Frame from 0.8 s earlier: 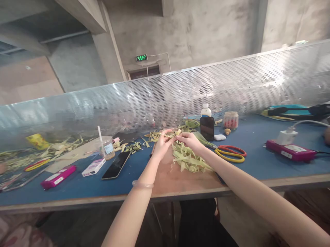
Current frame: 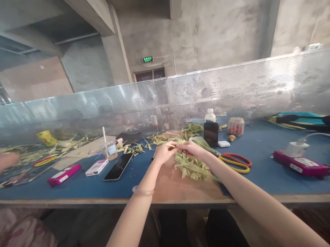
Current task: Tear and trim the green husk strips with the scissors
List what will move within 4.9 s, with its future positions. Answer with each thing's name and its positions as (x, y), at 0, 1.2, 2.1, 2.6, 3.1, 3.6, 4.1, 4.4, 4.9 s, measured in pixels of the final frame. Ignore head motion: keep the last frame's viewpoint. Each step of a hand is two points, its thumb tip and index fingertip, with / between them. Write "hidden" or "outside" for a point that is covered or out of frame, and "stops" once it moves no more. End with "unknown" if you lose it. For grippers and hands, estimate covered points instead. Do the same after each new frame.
small husk strip bundle with dark tie: (176, 145) (177, 143) (171, 151) (170, 155) (170, 155) stops
left hand: (179, 149)/(180, 146) (175, 146)/(177, 145) (170, 151)/(171, 150) (168, 154)/(169, 154) (169, 155)/(170, 153) (170, 155)/(170, 153) (171, 154)/(172, 152) stops
right hand: (178, 146)/(182, 151) (179, 146)/(179, 149) (178, 149)/(175, 150) (176, 152)/(173, 154) (176, 152)/(175, 154) (176, 153)/(173, 155) (176, 153)/(175, 154) (177, 152)/(176, 152) (178, 149)/(175, 150)

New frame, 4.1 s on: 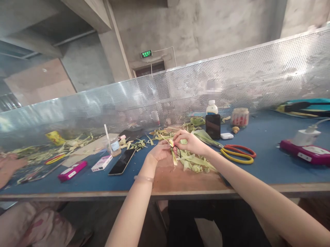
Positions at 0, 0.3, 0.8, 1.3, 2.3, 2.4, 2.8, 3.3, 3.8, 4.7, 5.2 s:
small husk strip bundle with dark tie: (172, 148) (173, 147) (173, 147) (173, 146) (171, 137) (171, 137) (174, 139) (178, 141) (178, 143) (175, 142) (173, 145)
left hand: (171, 147)/(172, 145) (171, 147)/(172, 145) (172, 147)/(173, 145) (172, 146)/(173, 144) (169, 137)/(170, 135) (169, 137)/(170, 135) (172, 140)/(174, 139) (179, 146)/(181, 144) (179, 148)/(181, 146) (177, 145)/(178, 143) (167, 135)/(177, 148)
right hand: (177, 146)/(175, 147) (177, 145)/(176, 146) (178, 142)/(176, 143) (176, 144)/(175, 146) (177, 142)/(177, 144) (177, 142)/(177, 144) (179, 141)/(179, 142) (181, 141)/(182, 142) (181, 140)/(183, 143) (180, 144)/(179, 145) (180, 148)/(177, 150)

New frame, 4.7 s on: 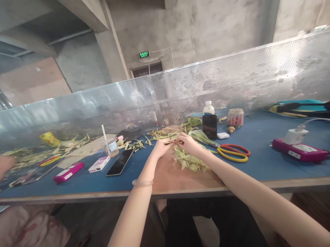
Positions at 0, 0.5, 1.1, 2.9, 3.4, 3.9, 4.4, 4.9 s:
small husk strip bundle with dark tie: (173, 142) (171, 145) (172, 154) (174, 156) stops
left hand: (175, 145)/(176, 143) (165, 135)/(175, 148) (174, 156)/(175, 155) (174, 157)/(177, 158) stops
right hand: (178, 144)/(177, 144) (178, 147)/(175, 149) (178, 156)/(176, 157) unknown

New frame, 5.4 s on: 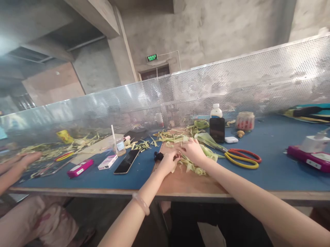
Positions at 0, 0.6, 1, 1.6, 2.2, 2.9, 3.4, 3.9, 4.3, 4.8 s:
left hand: (179, 159)/(182, 158) (179, 159)/(178, 149) (178, 159)/(177, 148) (177, 158)/(174, 145) (178, 159)/(176, 145) (176, 156)/(174, 148) (175, 155)/(174, 149) (176, 154)/(174, 152) (177, 154)/(177, 153) (177, 154)/(180, 156)
right hand: (179, 148)/(184, 153) (181, 156)/(181, 158) (181, 156)/(180, 157) (180, 157)/(178, 158) (182, 155)/(181, 155) (182, 155)/(180, 156) (181, 153)/(179, 154) (181, 156)/(179, 156) (180, 156)/(178, 156) (181, 156)/(175, 148)

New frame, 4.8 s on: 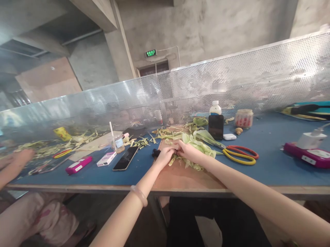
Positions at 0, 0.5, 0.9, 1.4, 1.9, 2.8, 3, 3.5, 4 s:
right hand: (180, 153)/(174, 145) (180, 152)/(175, 143) (181, 151)/(176, 149) (180, 150)/(178, 153) (180, 150)/(178, 152) stops

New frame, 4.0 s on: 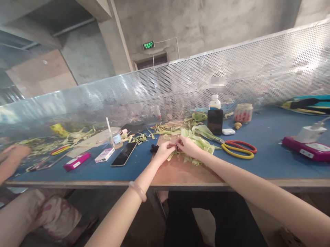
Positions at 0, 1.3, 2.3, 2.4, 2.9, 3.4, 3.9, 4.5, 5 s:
small husk strip bundle with dark tie: (175, 148) (175, 148) (175, 148) (176, 148) (176, 149) (175, 148) (171, 141) (172, 136) (171, 138)
right hand: (177, 144)/(177, 145) (178, 144)/(178, 145) (179, 145)/(179, 146) (179, 145)/(179, 146) (181, 145)/(181, 147) (181, 148)/(182, 151) (180, 136)/(180, 137) (181, 132)/(181, 131) (180, 134)/(180, 133)

